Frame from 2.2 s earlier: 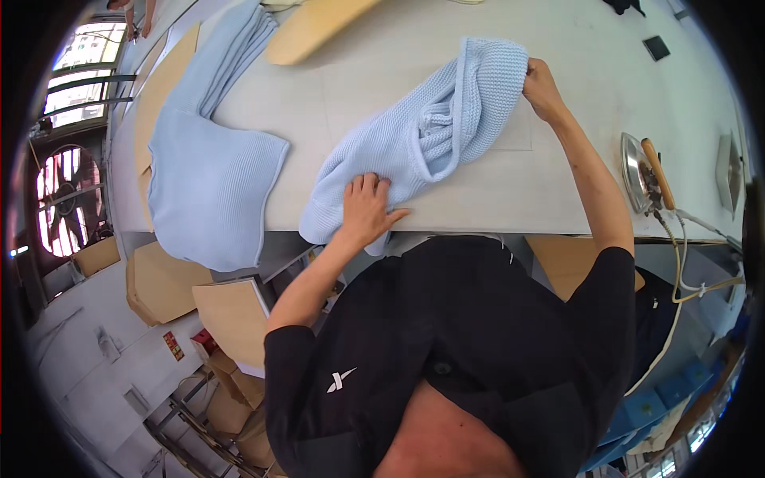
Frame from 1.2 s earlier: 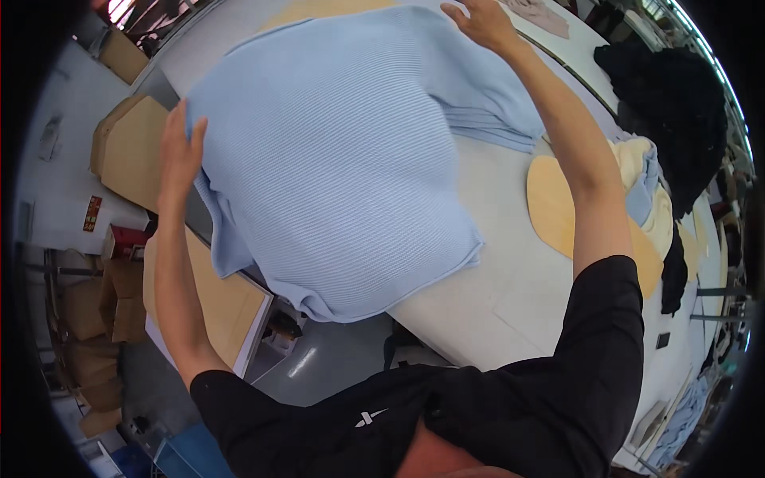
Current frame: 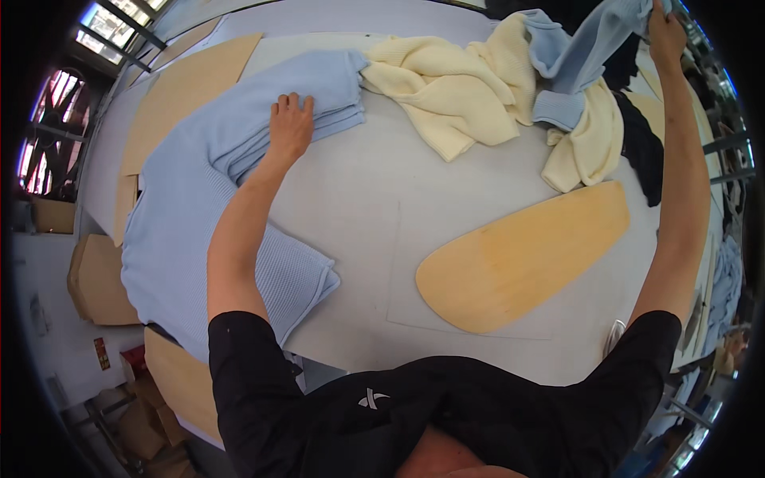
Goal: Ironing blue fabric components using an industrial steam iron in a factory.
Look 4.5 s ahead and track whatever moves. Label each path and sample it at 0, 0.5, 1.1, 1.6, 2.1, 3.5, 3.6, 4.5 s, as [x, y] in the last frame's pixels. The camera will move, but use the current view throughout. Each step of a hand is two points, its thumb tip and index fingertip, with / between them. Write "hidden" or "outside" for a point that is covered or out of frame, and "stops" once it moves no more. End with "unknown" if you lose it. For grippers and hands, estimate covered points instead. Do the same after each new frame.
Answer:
light blue knit sweater: [586, 54] [630, 196] [524, 229] [517, 266] [516, 63] [405, 177] [395, 171] [391, 261]
wooden sleeve board: [522, 257] [522, 257] [522, 257] [522, 257] [522, 257] [577, 315] [549, 339] [537, 452]
left hand: [278, 132]/[281, 118] [454, 72]/[465, 96] [480, 375]/[467, 373] [471, 188]/[455, 170] [110, 126]/[116, 128] [422, 221]/[421, 222] [404, 222]/[400, 221] [93, 360]/[83, 253]
right hand: outside [684, 190]/[668, 205] [456, 277]/[457, 241] [537, 367]/[533, 357] [700, 159]/[698, 140] [607, 366]/[612, 357] [612, 351]/[614, 342] [548, 323]/[550, 312]

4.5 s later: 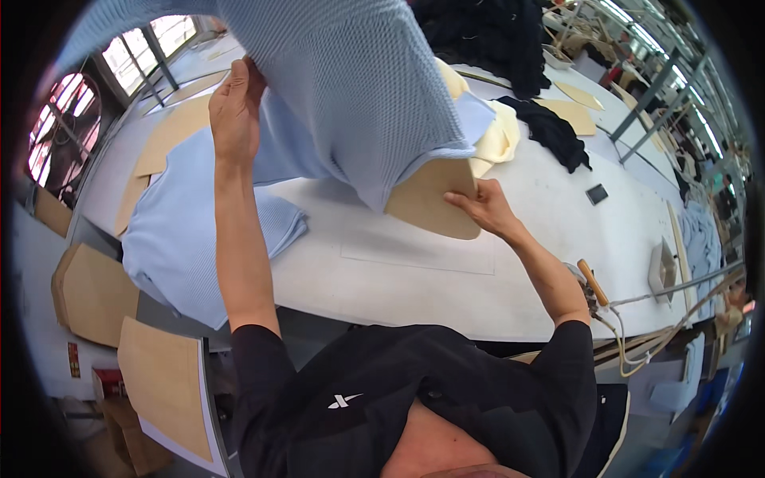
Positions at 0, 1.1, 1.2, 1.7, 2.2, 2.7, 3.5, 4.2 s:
light blue knit sweater: [335, 90] [461, 125] [462, 124] [471, 122] [488, 129] [512, 159] [469, 164] [455, 178]
wooden sleeve board: [424, 197] [478, 86] [479, 92] [493, 86] [510, 105] [537, 142] [503, 133] [507, 140]
left hand: [239, 69]/[247, 59] [441, 38]/[448, 44] [440, 37]/[446, 44] outside outside [448, 26]/[520, 67] [442, 117]/[465, 145] [412, 190]/[410, 176]
right hand: [454, 203]/[456, 200] [557, 61]/[538, 61] [558, 62]/[542, 57] outside/[568, 0] outside unknown

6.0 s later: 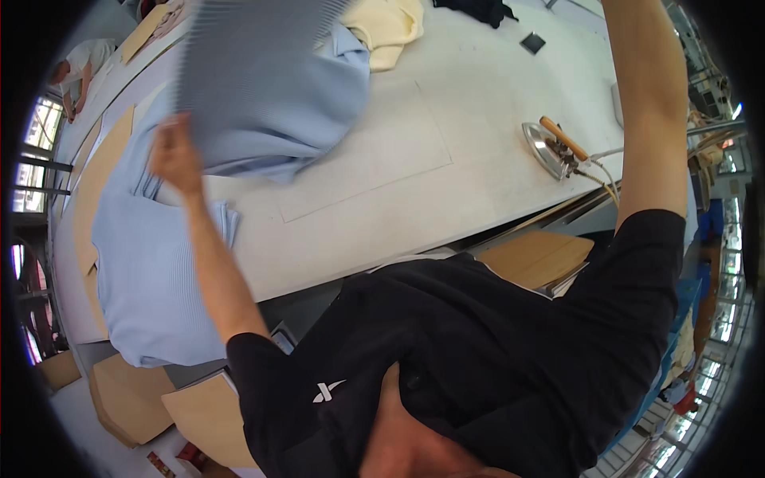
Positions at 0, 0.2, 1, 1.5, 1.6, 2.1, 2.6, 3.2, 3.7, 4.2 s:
light blue knit sweater: [263, 90] [167, 99] [335, 188] [324, 186] [321, 186] [322, 180] [319, 181] [309, 188] [319, 186] [327, 172]
wooden sleeve board: [251, 54] [157, 78] [399, 172] stops
left hand: [184, 124]/[182, 121] [99, 176]/[95, 171] [382, 246]/[370, 223] [387, 245]/[374, 223] [385, 248]/[371, 227] [378, 254]/[367, 231] [377, 253]/[367, 230] [384, 248]/[371, 227] [381, 248]/[369, 225] [375, 195]/[371, 191]

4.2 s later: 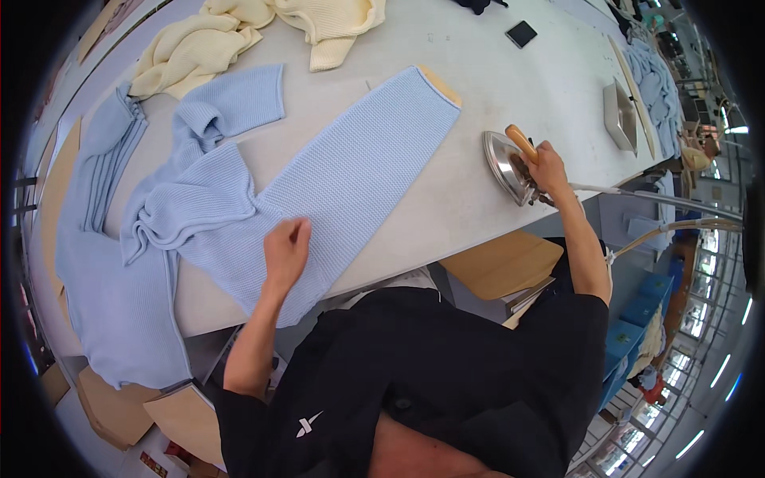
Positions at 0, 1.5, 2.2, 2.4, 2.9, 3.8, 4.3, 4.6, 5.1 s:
light blue knit sweater: [257, 209] [264, 216] [300, 209] [278, 215] [267, 234] [255, 218] stops
steam iron with wooden handle: [514, 165] [407, 123] [420, 127] [417, 102] [335, 166] [307, 236] [324, 258] [401, 157] [328, 181]
left hand: [311, 232]/[307, 224] [302, 139]/[312, 146] [378, 71]/[378, 76] [359, 81]/[364, 92] [256, 203]/[262, 199] [285, 276]/[256, 246] [263, 280]/[253, 244] [259, 285]/[251, 250] [263, 267]/[254, 255]
right hand: [522, 154]/[533, 158] [422, 113]/[437, 114] [431, 133]/[443, 127] [425, 102]/[444, 101] [352, 160]/[363, 147] [327, 216]/[337, 207] [344, 253]/[349, 249] [405, 147]/[424, 148] [338, 176]/[345, 169]

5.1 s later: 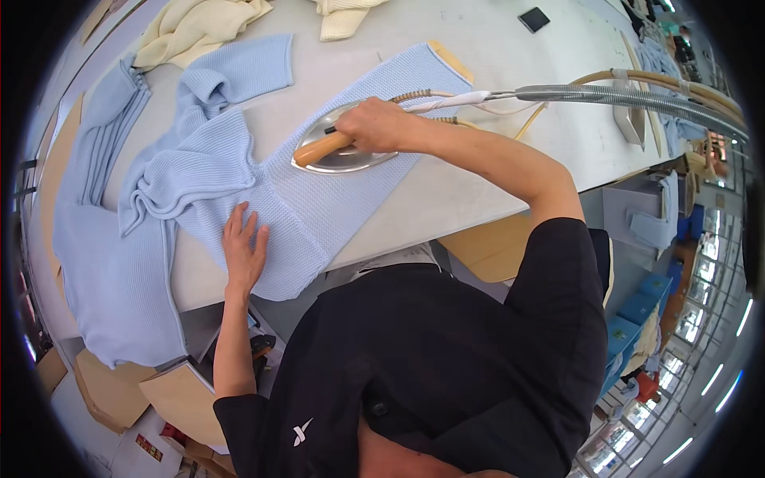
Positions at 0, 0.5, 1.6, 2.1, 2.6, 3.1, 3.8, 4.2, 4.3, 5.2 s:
wooden sleeve board: [353, 167] [353, 167] [353, 167] [353, 167] [353, 167] [353, 167] [353, 167] [353, 167] [353, 167] [320, 157]
steam iron with wooden handle: [341, 142] [432, 70] [471, 92] [436, 62] [317, 165] [402, 130] [511, 120] [467, 87] [463, 90] [464, 66]
left hand: [265, 229]/[257, 217] [260, 230]/[252, 220] [418, 103]/[414, 84] [318, 180]/[308, 150] [247, 216]/[238, 196] [237, 220]/[233, 204] [452, 88]/[460, 88] [393, 119]/[401, 113] [343, 198]/[346, 192] [227, 249]/[225, 234]
right hand: [350, 141]/[357, 135] [440, 68]/[452, 64] [486, 88]/[495, 96] [446, 49]/[458, 57] [323, 163]/[333, 157] [404, 129]/[417, 130] [526, 114]/[532, 122] [482, 79]/[492, 87] [477, 80]/[488, 87] [472, 52]/[485, 58]

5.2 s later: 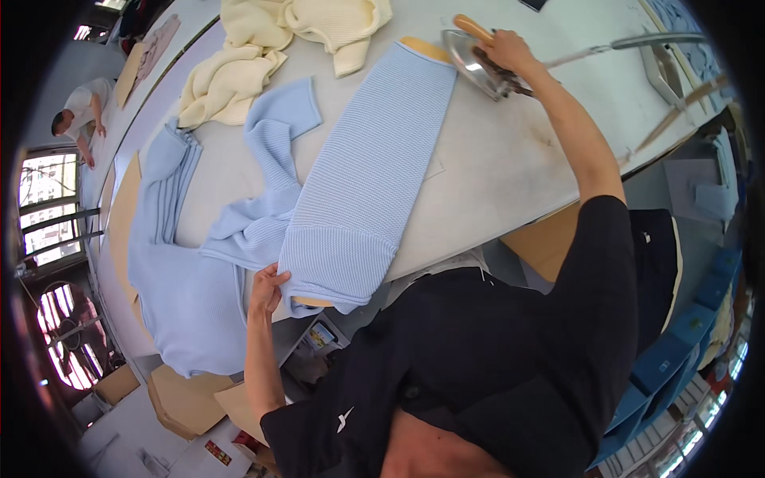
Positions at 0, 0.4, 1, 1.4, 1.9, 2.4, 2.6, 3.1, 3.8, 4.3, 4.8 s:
light blue knit sweater: [329, 203] [344, 207] stops
steam iron with wooden handle: [480, 61] [404, 153] [346, 180] [345, 194] [338, 209] [384, 90] [388, 134] [452, 102] [431, 54] [479, 69] [456, 63]
left hand: [288, 266]/[287, 253] [324, 269]/[315, 252] [366, 292]/[363, 269] [362, 290]/[362, 271] [361, 289]/[362, 275] [348, 270]/[343, 260] [346, 123]/[339, 106] [418, 72]/[412, 61] [352, 85]/[348, 74] [422, 75]/[414, 67] [275, 231]/[274, 224]
right hand: [483, 45]/[499, 48] [407, 145]/[429, 140] [342, 170]/[358, 159] [344, 188]/[356, 178] [340, 203]/[354, 192] [380, 81]/[391, 79] [392, 124]/[406, 122] [465, 99]/[473, 99] [433, 37]/[445, 38] [479, 54]/[496, 61] [452, 46]/[469, 48]

